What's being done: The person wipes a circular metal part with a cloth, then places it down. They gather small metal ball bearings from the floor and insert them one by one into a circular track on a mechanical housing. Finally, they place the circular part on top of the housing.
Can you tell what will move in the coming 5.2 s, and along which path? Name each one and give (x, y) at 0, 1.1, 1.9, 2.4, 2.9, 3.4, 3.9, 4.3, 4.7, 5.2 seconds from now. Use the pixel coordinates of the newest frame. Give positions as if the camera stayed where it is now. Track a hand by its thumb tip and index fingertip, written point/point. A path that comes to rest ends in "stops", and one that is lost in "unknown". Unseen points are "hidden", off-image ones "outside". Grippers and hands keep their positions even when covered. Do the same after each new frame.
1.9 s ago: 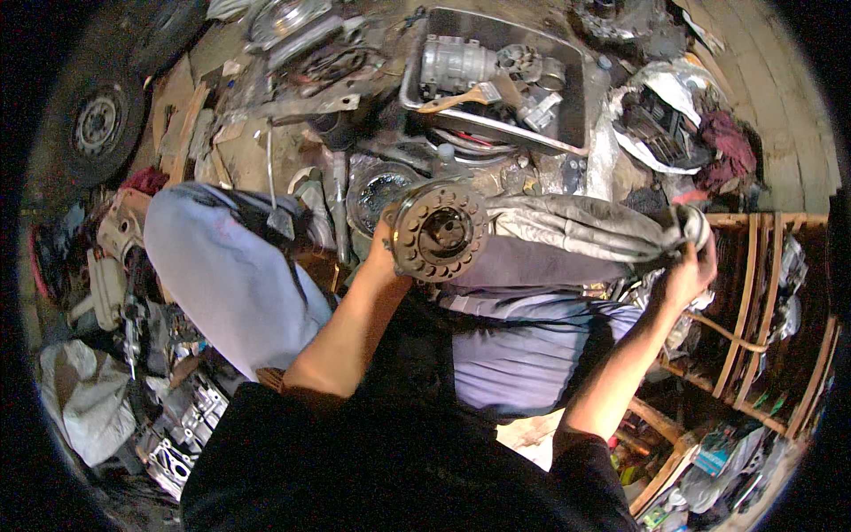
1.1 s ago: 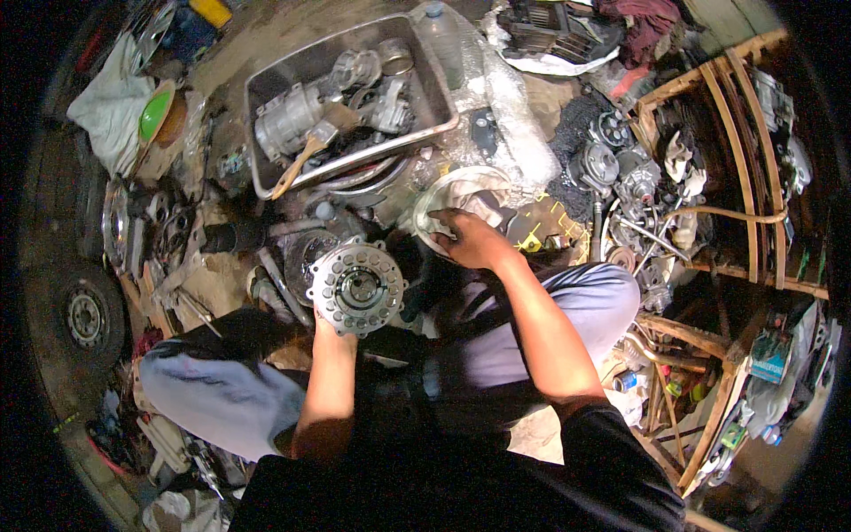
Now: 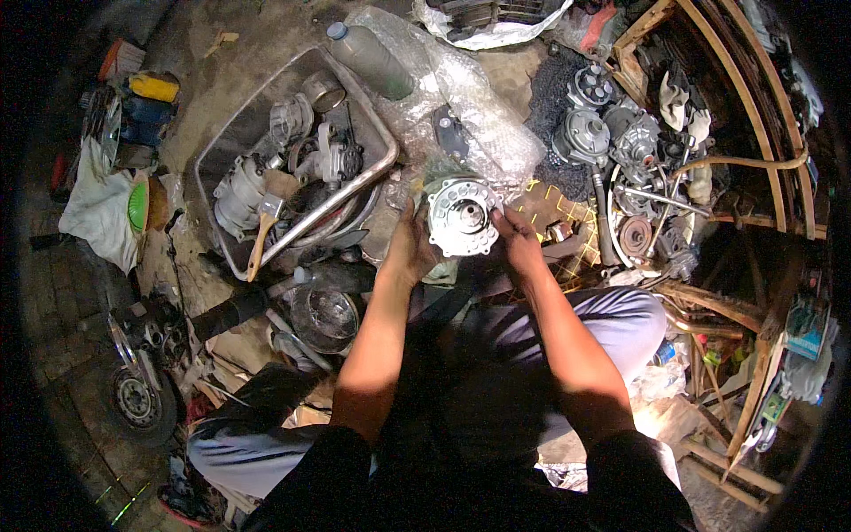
circular metal plate with dimpled ring: (464, 217) (445, 181) stops
light and dark grey cloth: (445, 269) (445, 269) (410, 240) (426, 233) (426, 233) (426, 233) hidden hidden hidden hidden
left hand: (409, 197)/(445, 200) (415, 190)/(428, 199) (433, 218)/(425, 209) (349, 263)/(358, 240) (378, 268)/(386, 247) (493, 159)/(514, 172) (543, 174)/(549, 155) (527, 184)/(526, 168) stops
right hand: (492, 213)/(489, 208) (464, 206)/(468, 201) (462, 206)/(472, 203) (658, 263)/(682, 181) (694, 247)/(694, 221) (577, 177)/(567, 171) (568, 179)/(568, 171) (548, 179)/(553, 158) (537, 170)/(544, 157) (535, 170)/(543, 160)

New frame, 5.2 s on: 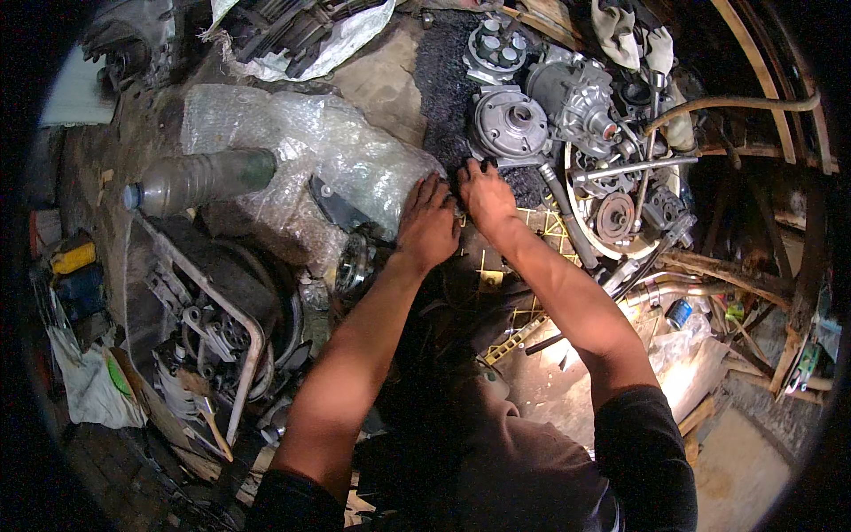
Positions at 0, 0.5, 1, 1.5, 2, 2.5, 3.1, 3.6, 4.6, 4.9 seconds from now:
handful of small steel ball bearings: hidden (457, 206) (439, 197) (420, 188) (418, 195) stops
left hand: (458, 221)/(451, 197) (464, 205)/(460, 193) (433, 158)/(470, 152) (409, 160)/(437, 154) (405, 169)/(435, 166) (406, 169)/(433, 165) (407, 167)/(434, 163) (408, 170)/(436, 169) (405, 167)/(434, 162) (406, 168)/(434, 162)
right hand: (465, 185)/(470, 166) (483, 190)/(483, 177) (466, 200)/(459, 178) (498, 190)/(496, 177) (474, 189)/(481, 173) (461, 198)/(462, 186) (479, 188)/(476, 175) (477, 193)/(475, 179) (469, 187)/(469, 186) (472, 192)/(465, 176)

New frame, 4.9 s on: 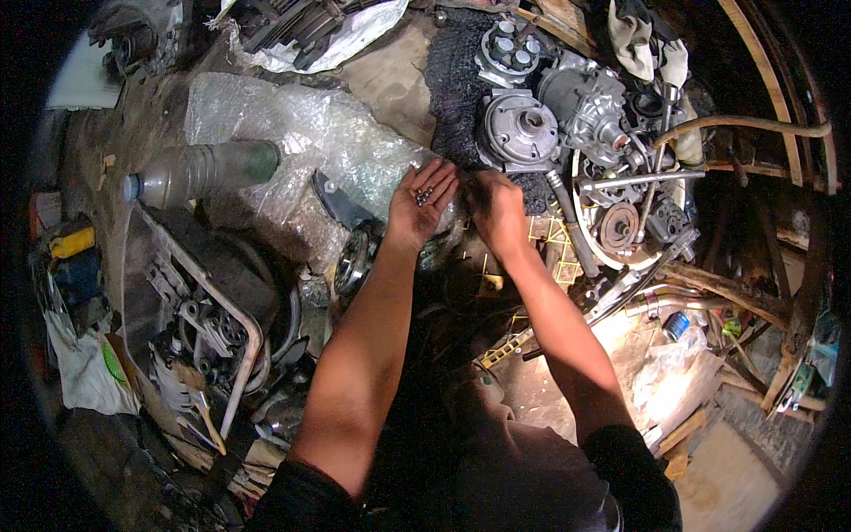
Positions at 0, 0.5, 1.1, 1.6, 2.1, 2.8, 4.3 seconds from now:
round silver compressor cover: (520, 130) (520, 130) (520, 130) (520, 130) (520, 130) (520, 130) (512, 114)
right hand: (476, 195)/(470, 179) (509, 246)/(506, 236) (504, 275)/(498, 263) (497, 267)/(499, 254) (453, 202)/(459, 188) (497, 174)/(552, 131) (527, 186)/(527, 176)

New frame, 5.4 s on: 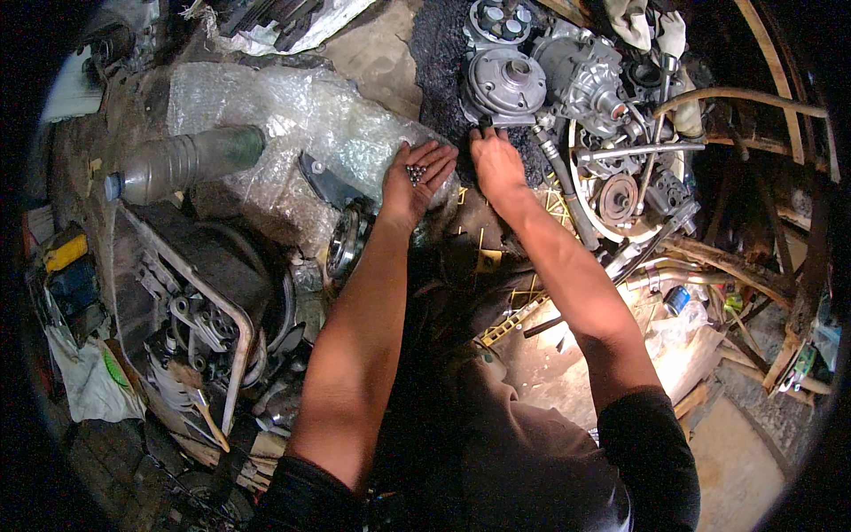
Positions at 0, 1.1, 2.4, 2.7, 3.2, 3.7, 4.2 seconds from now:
right hand: (480, 150)/(478, 138) (481, 156)/(474, 151) (503, 154)/(508, 138) (501, 147)/(502, 144) (500, 152)/(500, 134) (428, 175)/(423, 161) (516, 164)/(521, 153)

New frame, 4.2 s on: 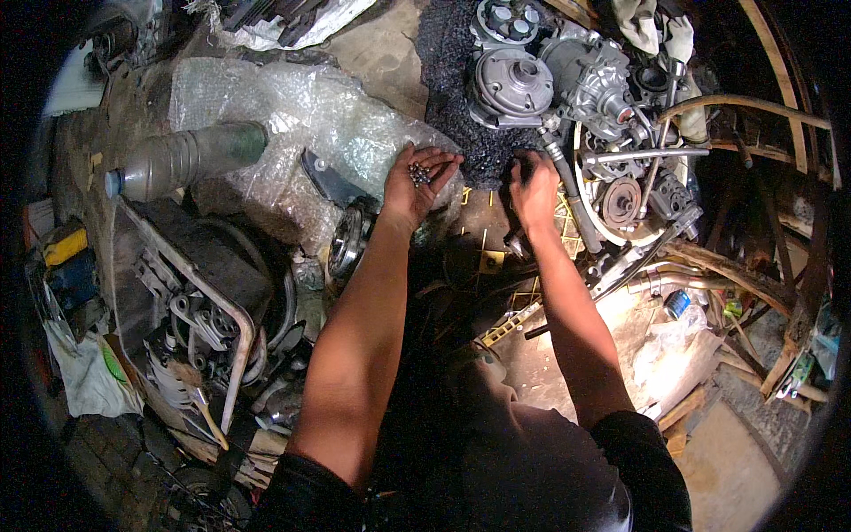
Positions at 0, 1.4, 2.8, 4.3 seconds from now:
handful of small steel ball bearings: (419, 174) (418, 176) (439, 192) (361, 371)
left hand: (411, 143)/(435, 151) (411, 143)/(434, 150) (430, 160)/(461, 162) (332, 355)/(354, 345)
right hand: (521, 165)/(525, 154) (481, 179)/(484, 163) (485, 203)/(470, 190) (441, 317)/(432, 287)

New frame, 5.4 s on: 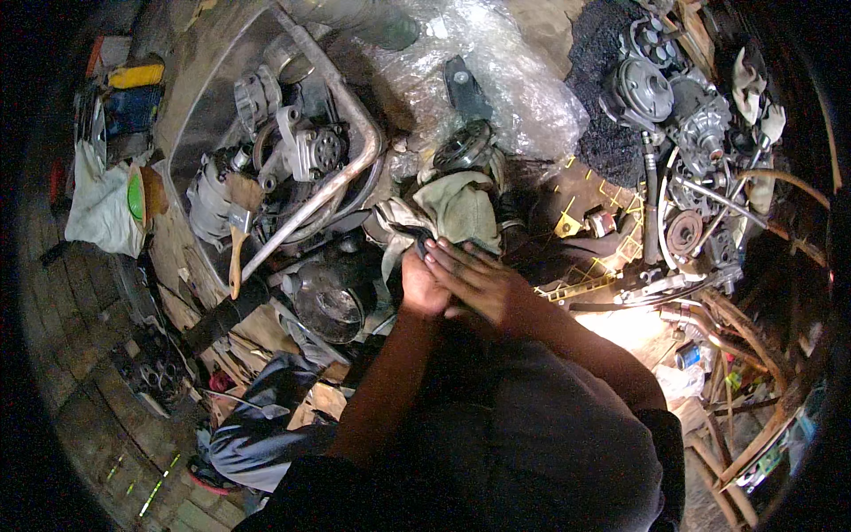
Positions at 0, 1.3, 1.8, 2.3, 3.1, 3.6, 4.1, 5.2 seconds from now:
light and dark grey cloth: (449, 213) (493, 213) (445, 211) (445, 211) (445, 211) hidden hidden hidden
handful of small steel ball bearings: hidden (462, 250) (413, 311) (298, 425) (202, 459) (102, 393) hidden hidden
left hand: (431, 245)/(451, 230) (438, 209)/(488, 215) (398, 292)/(420, 257) (275, 418)/(281, 389) (170, 446)/(179, 448) (87, 393)/(97, 385) (80, 381)/(94, 367) (83, 370)/(97, 371)
right hand: (451, 304)/(437, 250) (605, 239)/(596, 227) (617, 229)/(621, 209) (640, 249)/(647, 228) unknown

